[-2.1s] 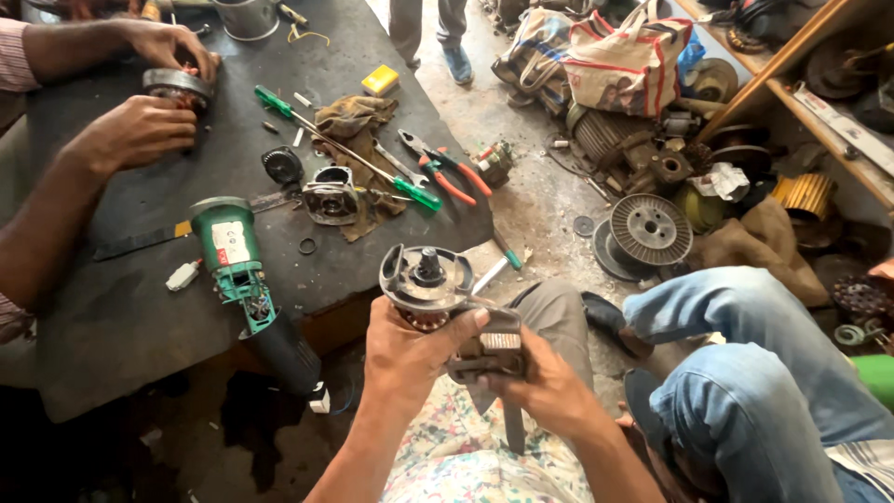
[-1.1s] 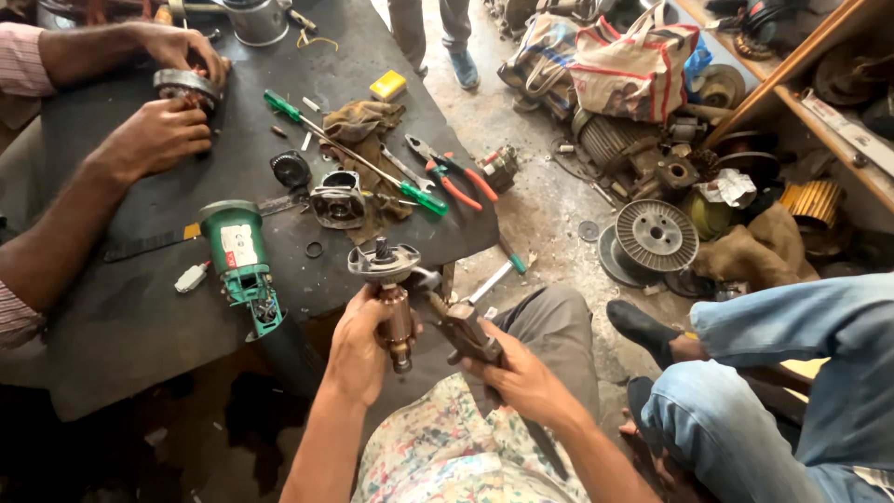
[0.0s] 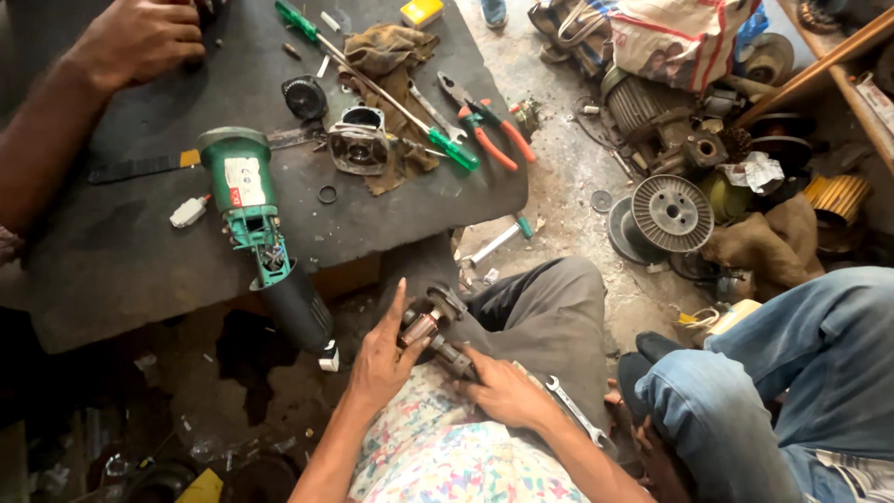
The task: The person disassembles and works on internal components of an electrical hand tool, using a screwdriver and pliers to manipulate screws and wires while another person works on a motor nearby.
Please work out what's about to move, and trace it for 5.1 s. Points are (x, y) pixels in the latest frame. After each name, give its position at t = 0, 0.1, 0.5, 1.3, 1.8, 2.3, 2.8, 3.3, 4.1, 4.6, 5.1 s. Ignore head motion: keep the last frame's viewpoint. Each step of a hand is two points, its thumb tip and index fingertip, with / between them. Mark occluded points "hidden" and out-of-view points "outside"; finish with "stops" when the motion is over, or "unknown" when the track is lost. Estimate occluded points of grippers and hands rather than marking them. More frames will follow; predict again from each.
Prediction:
motor armature with metal bearing plate: (425, 323) (427, 321) (432, 320) (430, 326) (428, 311) (425, 298) (425, 318) (429, 319) stops
large dark adjustable wrench: (465, 367) (468, 361) (466, 356) (461, 359) (461, 352) (461, 344) stops
left hand: (425, 337)/(400, 279) (426, 336)/(400, 280) (433, 330)/(407, 281) (427, 335)/(399, 291) (215, 50)/(225, 38) (353, 196)/(367, 172) (425, 325)/(393, 284) stops
right hand: (457, 386)/(460, 341) (458, 376)/(471, 345) (454, 373)/(469, 326) (455, 375)/(461, 345) outside unknown

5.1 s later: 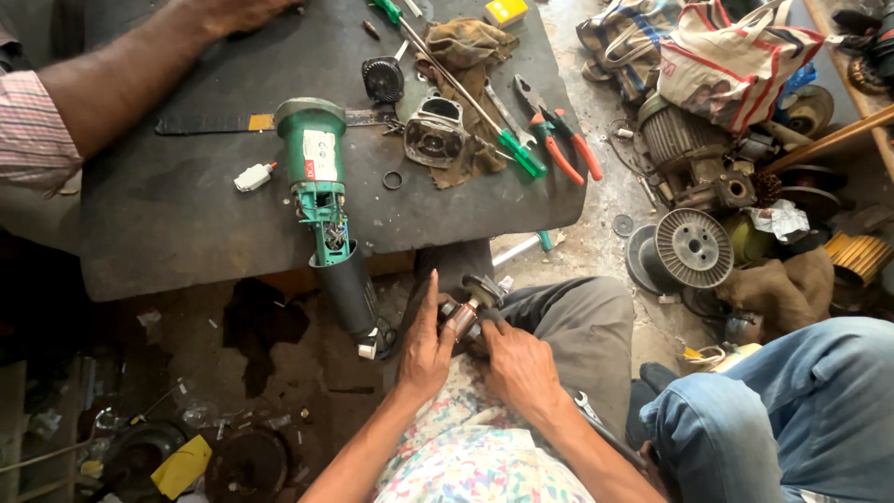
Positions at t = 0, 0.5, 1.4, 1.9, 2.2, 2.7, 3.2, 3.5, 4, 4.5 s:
motor armature with metal bearing plate: (464, 314) (465, 315) (461, 315) (453, 321) (451, 327) (449, 333) (455, 332) (452, 330) (457, 331) (459, 330)
large dark adjustable wrench: (482, 344) (482, 344) (485, 345) (480, 352) (483, 359) (537, 383) stops
silver open-ended spanner: (601, 423) (601, 423) (601, 423) (601, 423) (601, 423) (601, 423) (601, 423) (601, 423) (602, 391) (502, 283)
left hand: (451, 320)/(430, 272) (456, 325)/(436, 271) (456, 334)/(429, 271) (452, 351)/(435, 278) (451, 362)/(434, 278) (450, 363)/(433, 278) (454, 365)/(434, 281) stops
right hand: (490, 361)/(489, 329) (494, 367)/(490, 328) (486, 362)/(486, 336) (479, 374)/(476, 335) (475, 378)/(482, 338) (460, 295)/(467, 291) (488, 301)/(468, 279) (575, 327)/(573, 306) (583, 389)/(590, 370) (508, 299)/(505, 293)

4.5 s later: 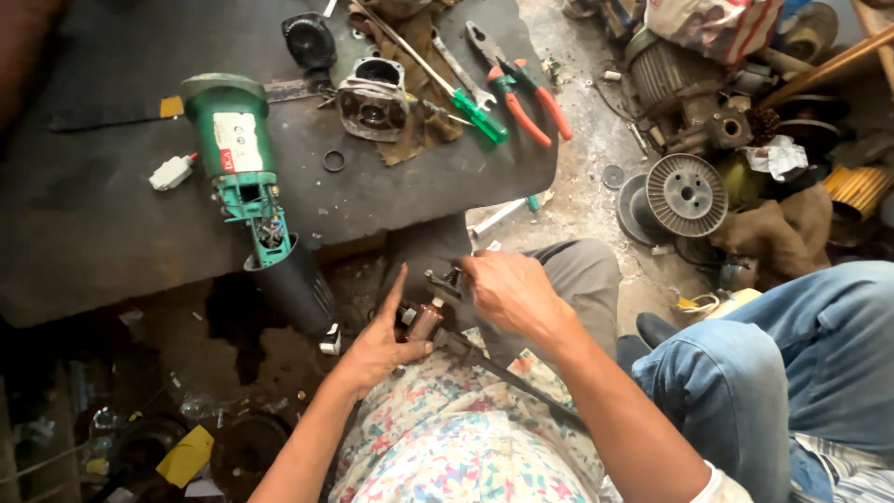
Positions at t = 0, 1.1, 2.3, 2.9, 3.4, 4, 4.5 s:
silver open-ended spanner: (464, 268) (462, 266) (463, 280) (469, 278) (480, 252) (490, 267) (493, 275)
left hand: (429, 352)/(404, 267) (453, 342)/(403, 261) (461, 334)/(418, 253) (454, 328)/(405, 255) (445, 333)/(400, 259) stops

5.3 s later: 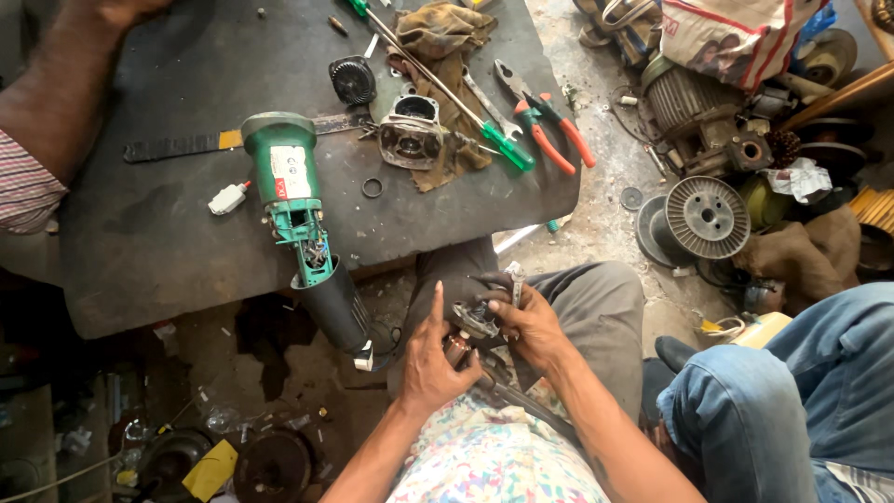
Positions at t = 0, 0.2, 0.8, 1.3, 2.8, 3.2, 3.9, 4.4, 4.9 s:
silver open-ended spanner: (517, 288) (511, 286) (515, 286) (513, 287) (396, 186) (395, 187) (454, 144) (453, 104) (466, 125)
right hand: (494, 307)/(487, 281) (485, 305)/(478, 277) (491, 307)/(485, 279) (488, 307)/(484, 282) (392, 191)/(371, 143) (406, 189)/(371, 142) (437, 152)/(428, 104) (455, 99)/(450, 72) (491, 256)/(490, 243)

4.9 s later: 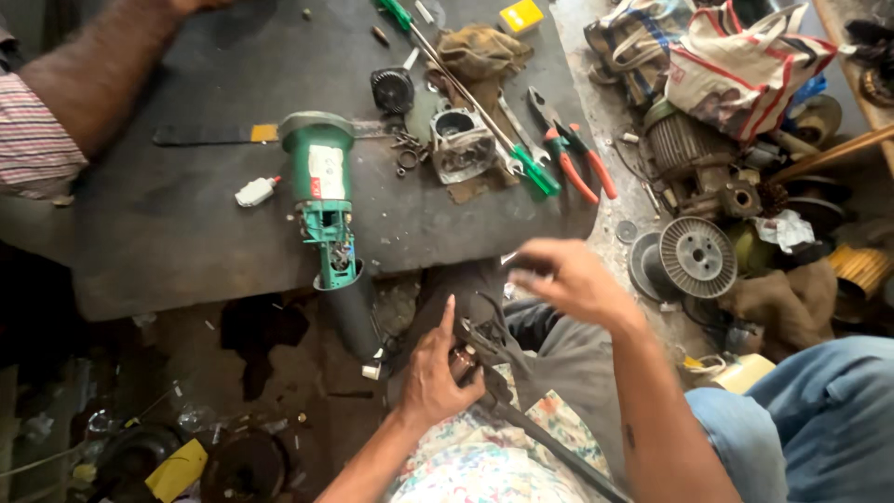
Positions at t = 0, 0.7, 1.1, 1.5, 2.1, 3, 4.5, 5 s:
long green-handled screwdriver: (426, 49) (426, 49) (426, 49) (426, 49) (426, 49) (426, 49) (435, 52) (457, 40)
small pinion gear: hidden (488, 322) (513, 285) (431, 211) (417, 205) stops
left hand: (478, 370)/(443, 295) (476, 369)/(441, 297) (478, 369)/(443, 295) (477, 372)/(442, 296) (478, 369)/(439, 295) (497, 358)/(435, 282) (483, 358)/(423, 287) (480, 363)/(421, 286)
right hand: (510, 276)/(508, 263) (491, 332)/(485, 315) (506, 307)/(501, 289) (447, 230)/(431, 205) (494, 324)/(481, 292) (495, 338)/(475, 304) (492, 139)/(501, 114) (524, 95)/(513, 98)

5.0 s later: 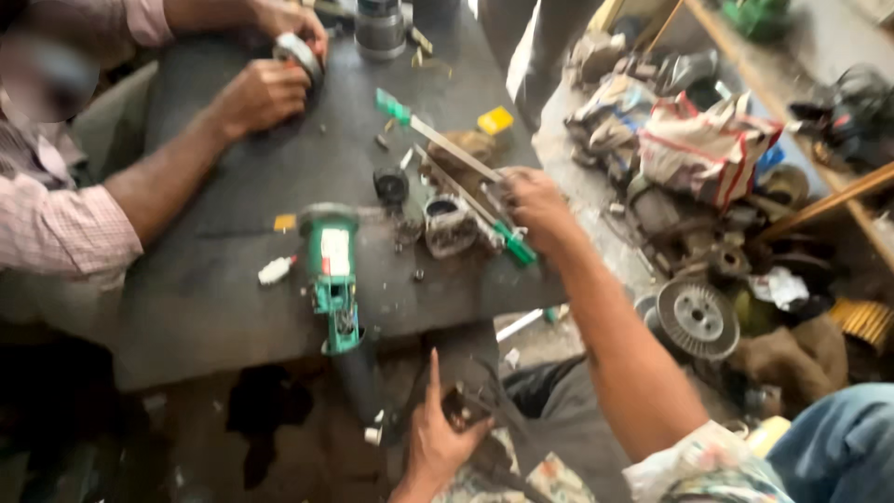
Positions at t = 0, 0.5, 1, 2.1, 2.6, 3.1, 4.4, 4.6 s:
motor armature with metal bearing plate: (465, 409) (476, 421) (483, 417) (485, 410) (483, 410) (488, 413) (500, 467) (489, 470)
long green-handled screwdriver: (447, 145) (638, 377) (661, 347) (615, 269) (632, 373) (655, 318) (793, 490) (791, 454)
left hand: (489, 427)/(429, 352) (490, 431)/(444, 357) (502, 432)/(459, 362) (508, 421)/(476, 367) (505, 419)/(472, 366) (515, 433)/(479, 367) (502, 495)/(501, 398) (484, 483)/(508, 419)
right hand: (508, 181)/(500, 184) (681, 371)/(636, 326) (711, 385)/(711, 360) (652, 279)/(668, 244) (674, 452)/(657, 423) (711, 364)/(727, 325) (756, 485)/(763, 460) outside/(782, 498)

